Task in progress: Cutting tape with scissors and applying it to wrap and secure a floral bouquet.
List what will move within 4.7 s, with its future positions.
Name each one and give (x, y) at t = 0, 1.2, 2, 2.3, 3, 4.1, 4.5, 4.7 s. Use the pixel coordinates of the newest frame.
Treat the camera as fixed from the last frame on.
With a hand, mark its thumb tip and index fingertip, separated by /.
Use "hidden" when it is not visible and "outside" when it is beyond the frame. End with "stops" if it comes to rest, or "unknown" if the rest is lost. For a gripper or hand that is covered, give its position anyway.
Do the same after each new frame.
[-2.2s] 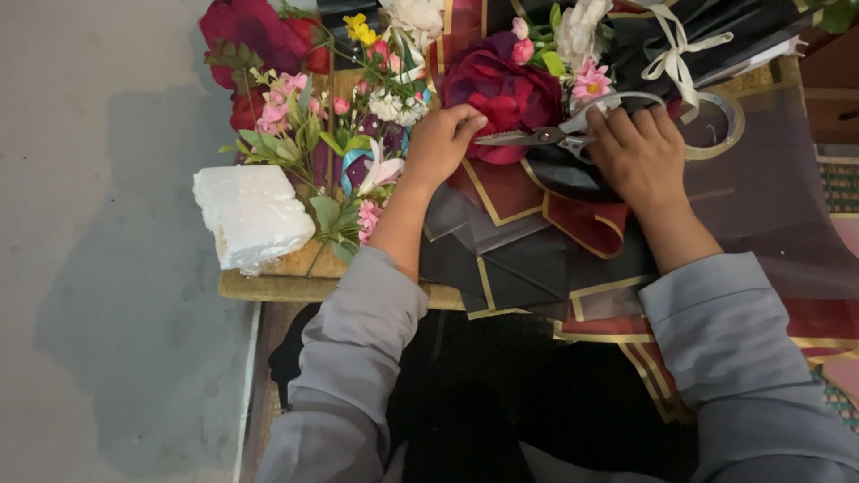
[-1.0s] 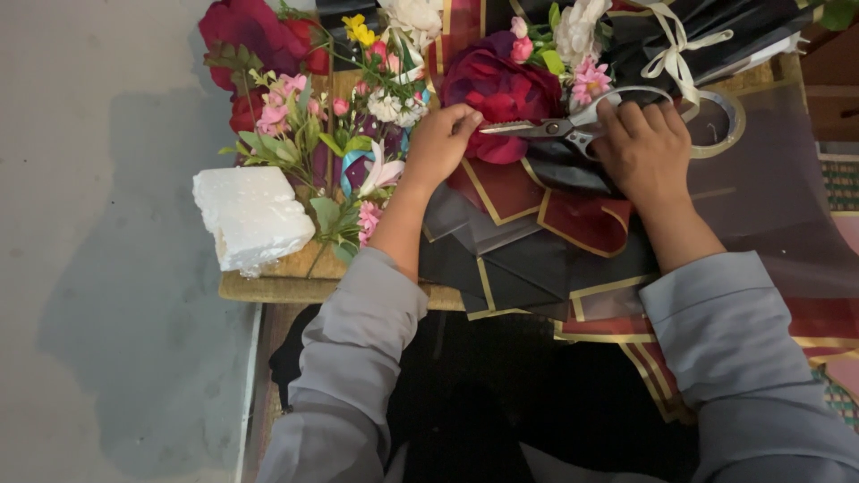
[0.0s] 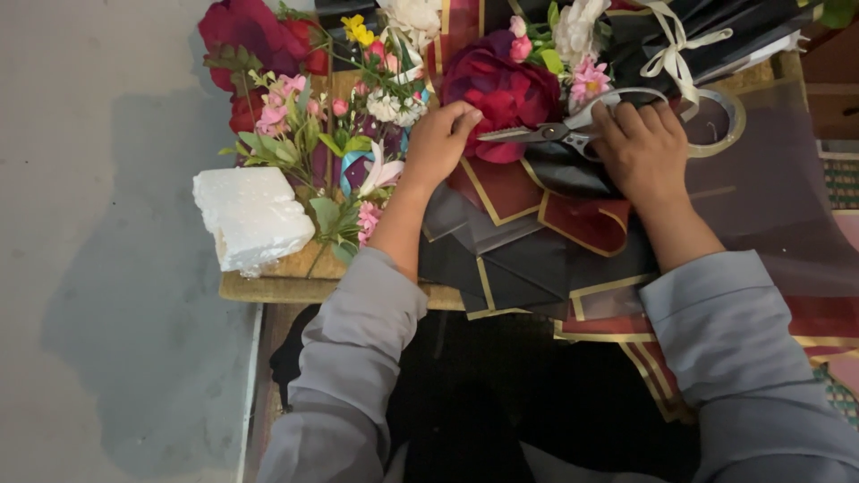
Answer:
silver scissors: (568, 130) (578, 117) (591, 106) (578, 116) stops
left hand: (482, 112)/(484, 119) (501, 124)/(490, 102) (492, 111)/(493, 112) (480, 105)/(485, 101) stops
right hand: (600, 122)/(599, 109) (620, 120)/(612, 97) (620, 124)/(627, 80) (605, 130)/(613, 98) (611, 128)/(612, 99) (607, 130)/(610, 98) stops

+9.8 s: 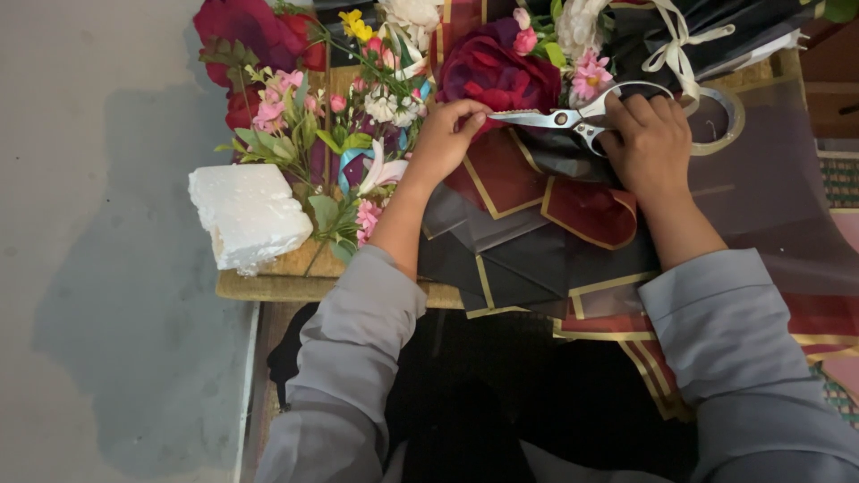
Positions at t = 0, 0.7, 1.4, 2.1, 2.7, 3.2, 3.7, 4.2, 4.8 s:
silver scissors: (576, 118) (576, 118) (590, 105) (584, 109) (584, 109) stops
left hand: (485, 113)/(493, 109) (484, 112)/(492, 107) (489, 110)/(493, 113) (489, 118)/(488, 105) (485, 110)/(488, 92) (487, 113)/(487, 93) (488, 110)/(482, 97) (484, 108)/(478, 100) (481, 106)/(477, 108)
right hand: (607, 126)/(608, 99) (606, 131)/(608, 96) (614, 123)/(621, 78) (607, 130)/(619, 92) (610, 128)/(618, 92) stops

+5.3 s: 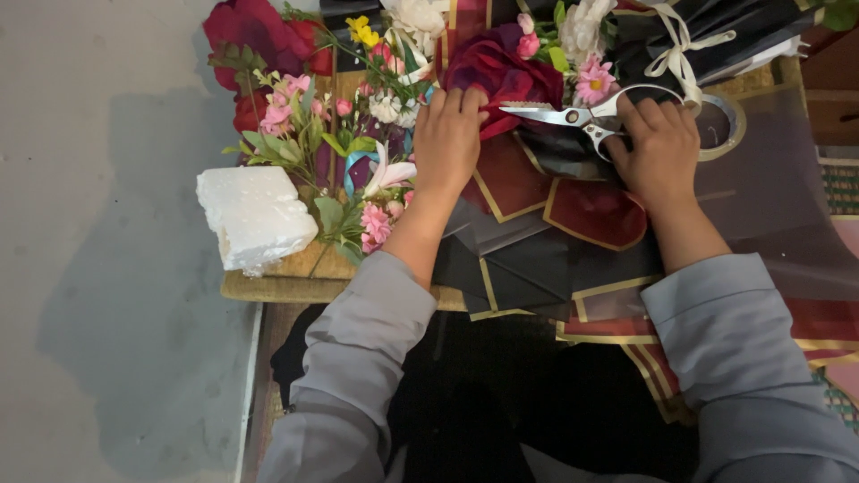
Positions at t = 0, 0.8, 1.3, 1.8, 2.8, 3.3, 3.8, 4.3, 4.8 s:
silver scissors: (587, 117) (640, 94) (641, 140) (626, 146) (615, 147) (615, 147) (613, 145) (645, 117) (671, 97)
left hand: (485, 108)/(480, 105) (534, 146)/(537, 124) (521, 141)/(539, 133) (511, 158)/(538, 135) stops
right hand: (609, 135)/(619, 99) (662, 124)/(669, 97) (675, 172)/(672, 149) (657, 175)/(673, 154) (640, 177)/(663, 161) (641, 174)/(662, 166) (638, 171)/(660, 168) (664, 156)/(679, 158) (657, 124)/(706, 121)

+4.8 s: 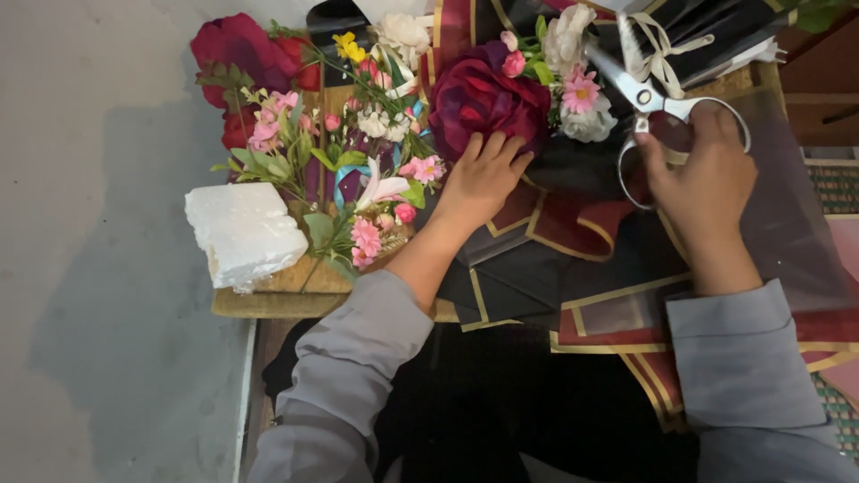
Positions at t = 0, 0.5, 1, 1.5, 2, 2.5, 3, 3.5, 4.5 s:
silver scissors: (652, 105) (618, 133) (609, 162) (632, 132) (615, 150) (610, 159) (605, 158) (601, 158) (650, 116)
right hand: (640, 132)/(687, 128) (634, 173)/(651, 152) (636, 192)/(652, 173) (648, 169)/(661, 160) (641, 183)/(650, 163) (636, 187)/(658, 172) (631, 183)/(649, 170) (628, 182)/(644, 167) (677, 155)/(687, 139)

